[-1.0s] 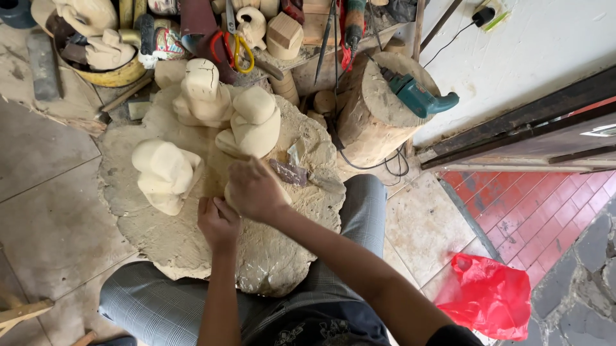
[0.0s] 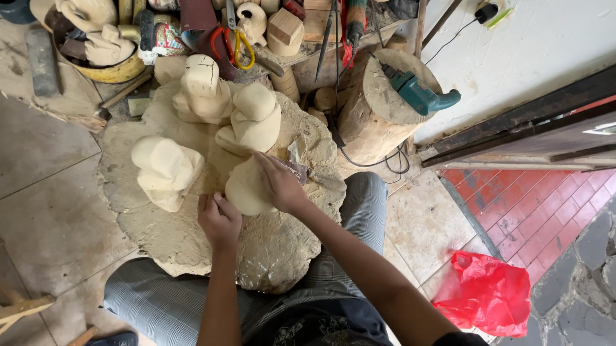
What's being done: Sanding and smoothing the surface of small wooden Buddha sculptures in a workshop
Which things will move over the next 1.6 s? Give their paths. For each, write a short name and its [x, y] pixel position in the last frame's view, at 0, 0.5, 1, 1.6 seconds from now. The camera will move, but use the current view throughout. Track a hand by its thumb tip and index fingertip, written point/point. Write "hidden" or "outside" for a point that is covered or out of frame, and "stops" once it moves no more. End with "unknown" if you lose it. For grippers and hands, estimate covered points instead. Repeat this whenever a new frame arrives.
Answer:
pale wooden Buddha sculpture: [249, 187] [246, 198] [238, 196] [234, 197]
small piece of sandpaper: hidden [269, 176] [263, 176] [265, 164]
left hand: [212, 195]/[226, 201] [238, 182]/[230, 175] [246, 179]/[238, 169] [246, 178]/[237, 171]
right hand: [263, 175]/[254, 153] [267, 192]/[271, 167] [270, 195]/[263, 189] [256, 171]/[251, 163]

